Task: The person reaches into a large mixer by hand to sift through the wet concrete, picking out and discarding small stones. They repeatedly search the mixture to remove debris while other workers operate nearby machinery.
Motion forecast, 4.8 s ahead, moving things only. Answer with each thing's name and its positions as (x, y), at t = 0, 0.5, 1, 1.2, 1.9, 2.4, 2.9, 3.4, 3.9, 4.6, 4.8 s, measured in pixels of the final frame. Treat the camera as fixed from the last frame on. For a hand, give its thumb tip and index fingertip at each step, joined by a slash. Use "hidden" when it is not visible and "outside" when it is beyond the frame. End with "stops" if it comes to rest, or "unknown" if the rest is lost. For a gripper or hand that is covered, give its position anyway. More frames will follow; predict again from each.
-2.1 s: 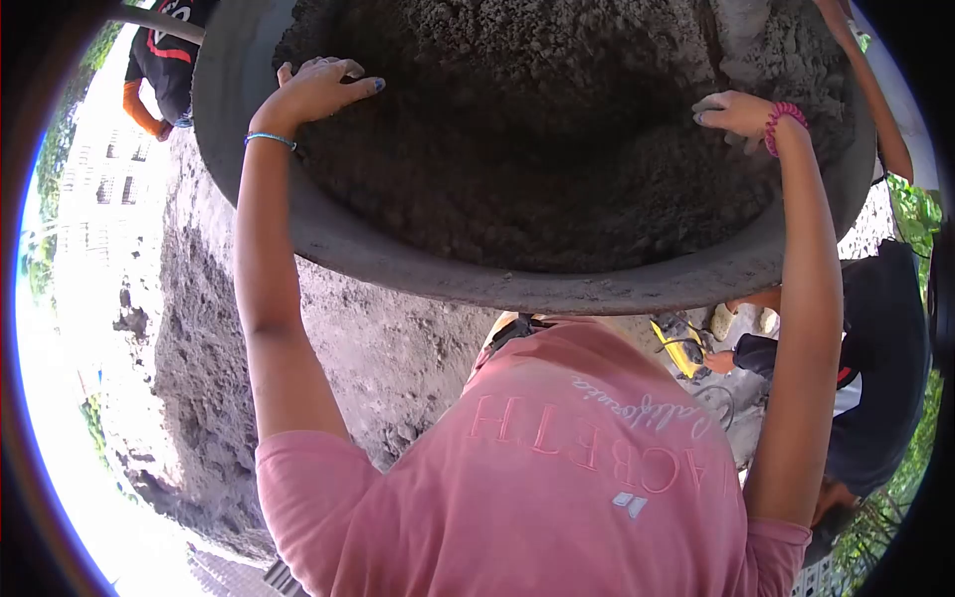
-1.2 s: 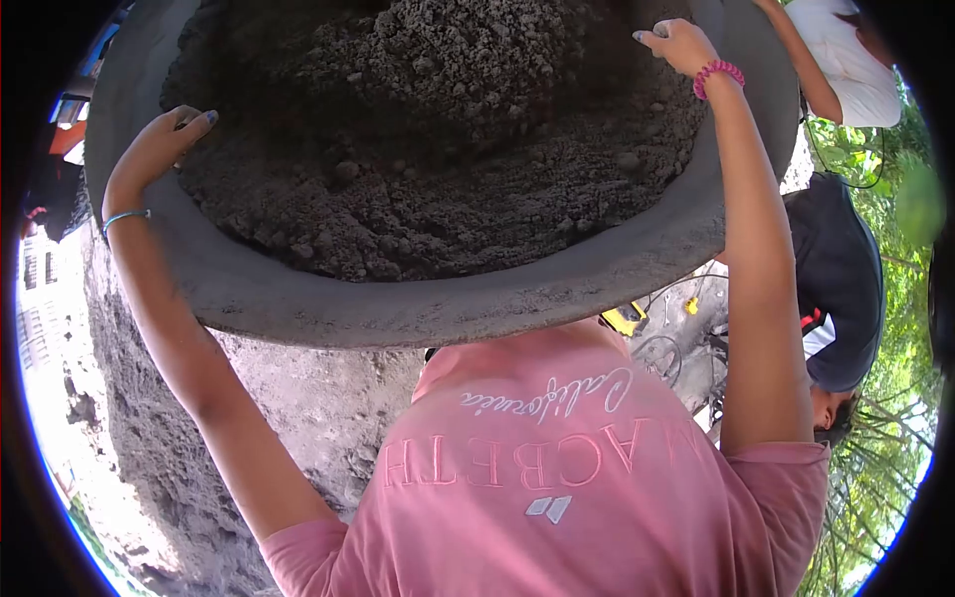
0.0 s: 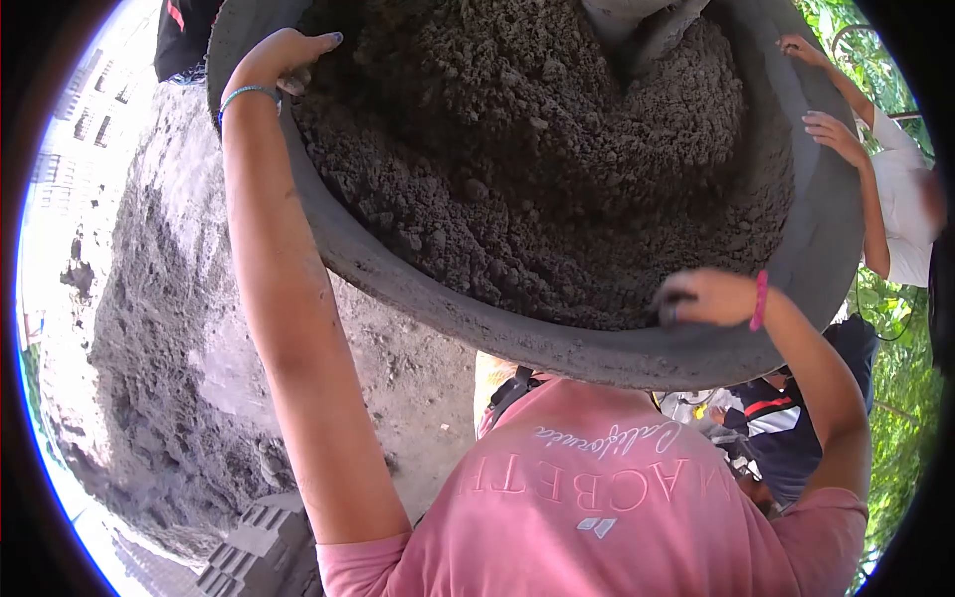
small cement-coated stone: (667, 309) (710, 265) (697, 234) (693, 208) (682, 174) hidden hidden hidden hidden hidden hidden
left hand: (340, 38)/(309, 62) (344, 42)/(315, 72) (321, 25)/(295, 47) outside outside outside outside outside outside (465, 43)/(464, 23) (483, 61)/(478, 54)
right hand: (676, 314)/(661, 302) (710, 262)/(691, 261) (701, 243)/(695, 232) (698, 222)/(691, 207) (687, 180)/(674, 165) (747, 74)/(736, 59) (847, 83)/(835, 67) (871, 96)/(871, 81) (850, 89)/(844, 84) (796, 65)/(788, 52) (797, 69)/(790, 57)

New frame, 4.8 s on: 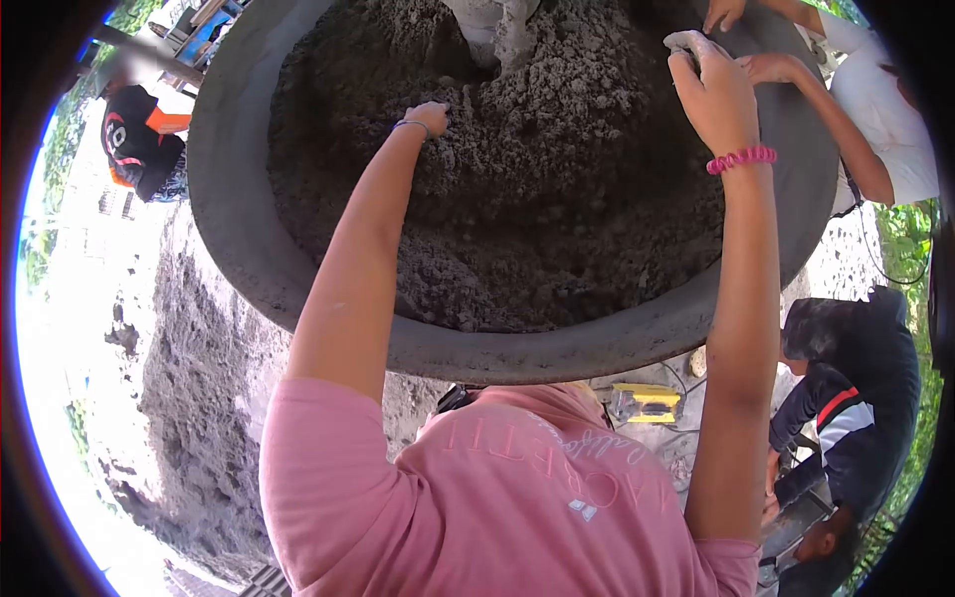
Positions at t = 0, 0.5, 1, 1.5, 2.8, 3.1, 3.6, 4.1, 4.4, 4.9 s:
small cement-coated stone: hidden hidden hidden hidden (582, 89) (596, 82) (641, 65) (588, 88) (556, 88) (596, 110)
left hand: (445, 120)/(441, 113) (468, 176)/(463, 140) (430, 207)/(440, 198) (406, 296)/(452, 273) (259, 90)/(238, 95) (302, 111)/(277, 133) (296, 168)/(297, 154) (299, 145)/(283, 124) (286, 129)/(289, 122) (324, 142)/(323, 137)
right hand: (679, 53)/(677, 41) (681, 51)/(681, 46) (659, 51)/(660, 44) (672, 48)/(667, 44) (574, 88)/(581, 89) (577, 74)/(580, 70) (621, 61)/(625, 59) (566, 86)/(569, 75) (544, 84)/(547, 80) (580, 108)/(589, 106)

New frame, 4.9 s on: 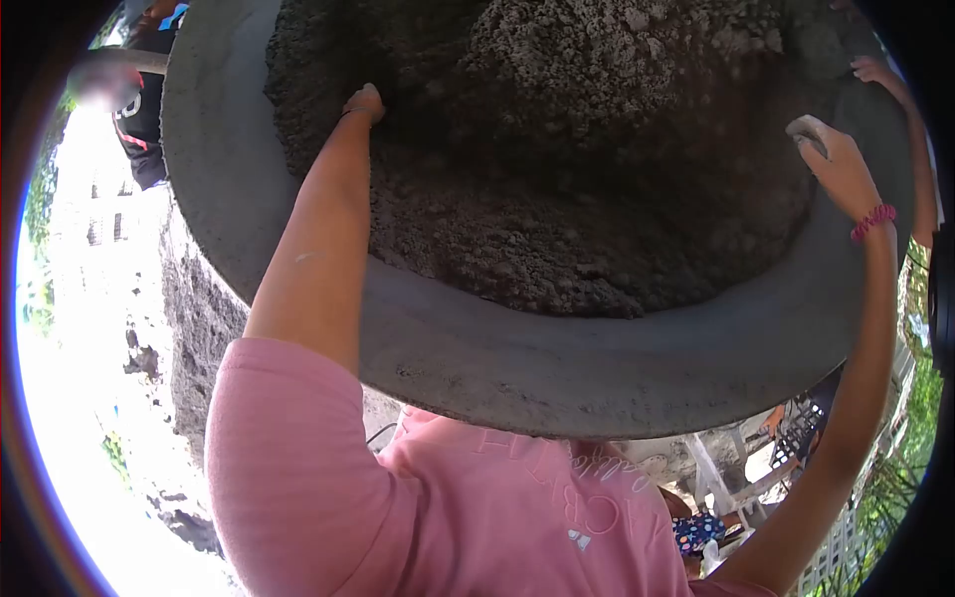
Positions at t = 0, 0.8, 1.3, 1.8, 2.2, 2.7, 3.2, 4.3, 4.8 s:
large gray cement-coated stone: hidden hidden (391, 217) (341, 159) (277, 115) (258, 139) (239, 153) (172, 317) (717, 498)
rounded gray stone: hidden hidden hidden hidden hidden hidden hidden (516, 426) (744, 449)
left hand: (375, 101)/(369, 95) (365, 138)/(352, 134) (362, 226)/(419, 220) (332, 188)/(354, 165) (289, 140)/(292, 124) (265, 165)/(275, 137) (241, 178)/(255, 153) (168, 326)/(164, 286) (685, 537)/(766, 519)
right hand: (803, 139)/(797, 129) (743, 129)/(728, 119) (728, 89)/(725, 88) (730, 167)/(745, 149) (743, 157)/(742, 132) (744, 189)/(742, 181) (722, 181)/(729, 176) (508, 460)/(527, 374) (781, 428)/(765, 435)

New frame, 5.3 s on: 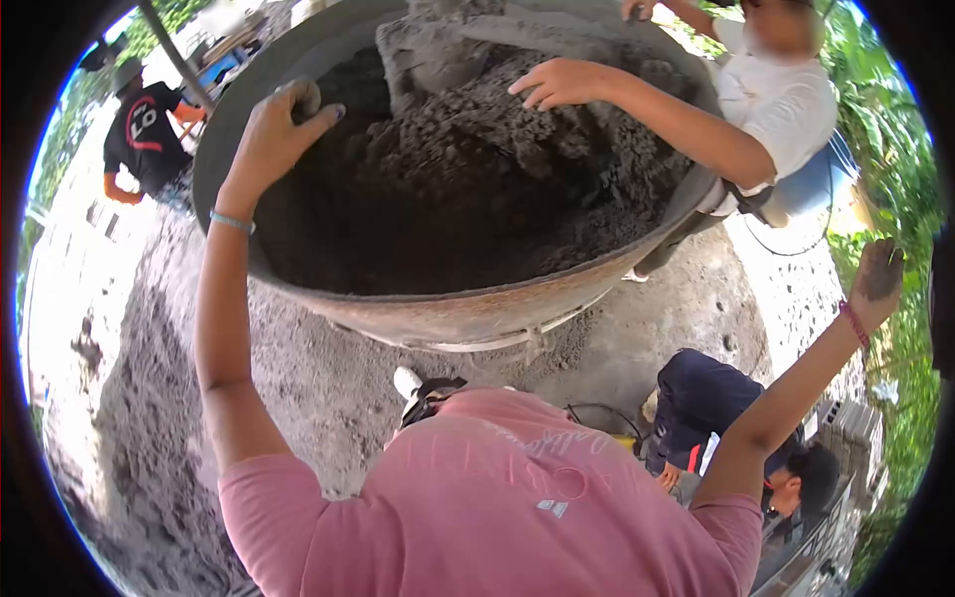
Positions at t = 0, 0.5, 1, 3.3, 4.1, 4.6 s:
rough cement-coated stone: hidden hidden hidden hidden (372, 276) (393, 163)
left hand: (332, 111)/(313, 109) (282, 154)/(290, 127) (303, 156)/(310, 151) unknown
right hand: (897, 267)/(895, 252) (450, 168)/(426, 150) (362, 220)/(376, 186) unknown

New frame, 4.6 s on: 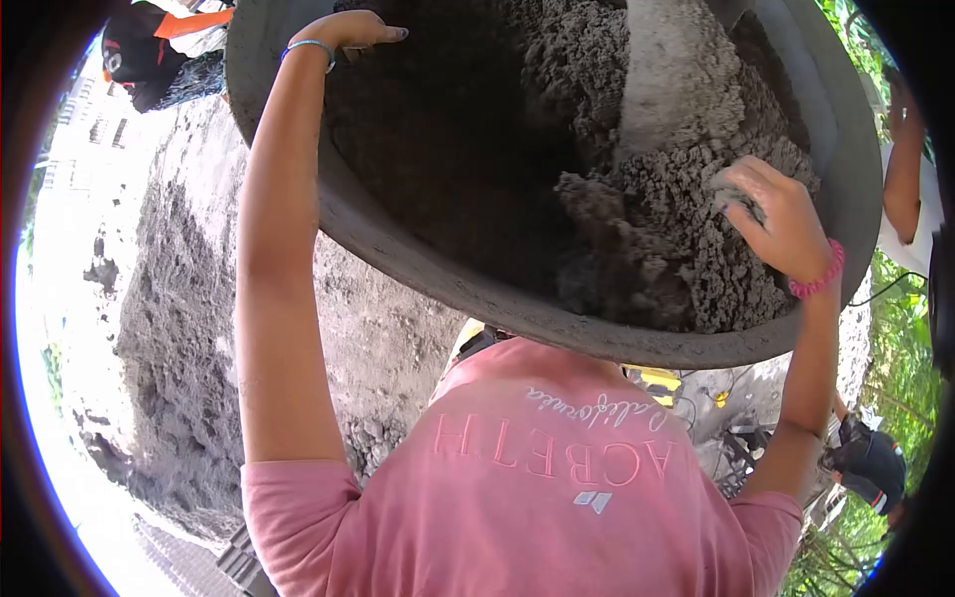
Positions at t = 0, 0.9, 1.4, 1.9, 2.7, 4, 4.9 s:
rough cement-coated stone: (734, 200) (756, 153) (774, 151) (797, 147) hidden hidden hidden
left hand: (403, 28)/(372, 43) (438, 57)/(424, 32) (635, 191)/(657, 194) (634, 275)/(644, 248) (740, 141)/(752, 140) (495, 34)/(494, 41) (365, 7)/(346, 20)
right hand: (731, 205)/(727, 184) (743, 147)/(742, 136) (770, 145)/(772, 142) (792, 141)/(795, 140) (734, 197)/(762, 140) unknown

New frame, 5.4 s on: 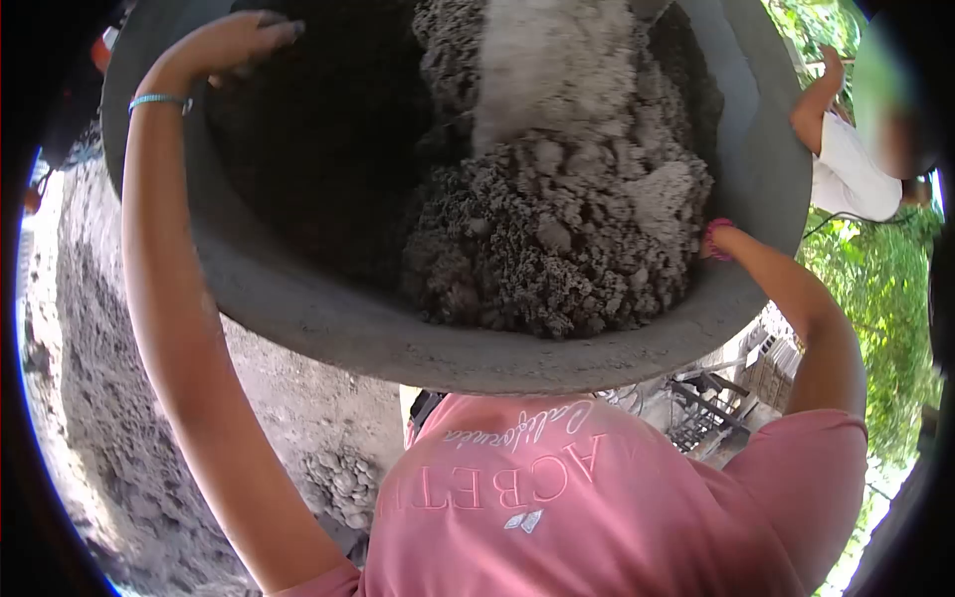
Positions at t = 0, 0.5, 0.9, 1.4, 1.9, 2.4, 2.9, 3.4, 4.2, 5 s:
small gray stone: hidden (664, 248) (644, 292) (690, 234) (726, 157) (738, 156) (750, 155) (749, 160) hidden hidden
left hand: (293, 34)/(284, 28) (281, 38)/(271, 32) (276, 41)/(267, 36) (281, 42)/(265, 42) (541, 154)/(558, 154) (588, 203)/(614, 202) (589, 202)/(611, 203) (657, 171)/(656, 142) (698, 201)/(681, 194) (633, 342)/(613, 322)
right hand: (696, 252)/(699, 246) (679, 241)/(661, 222) (640, 296)/(621, 276) (693, 240)/(676, 224) (721, 164)/(719, 157) (747, 162)/(744, 161) (746, 159)/(743, 158) (743, 170)/(735, 154) (770, 264)/(770, 231) (700, 322)/(685, 303)

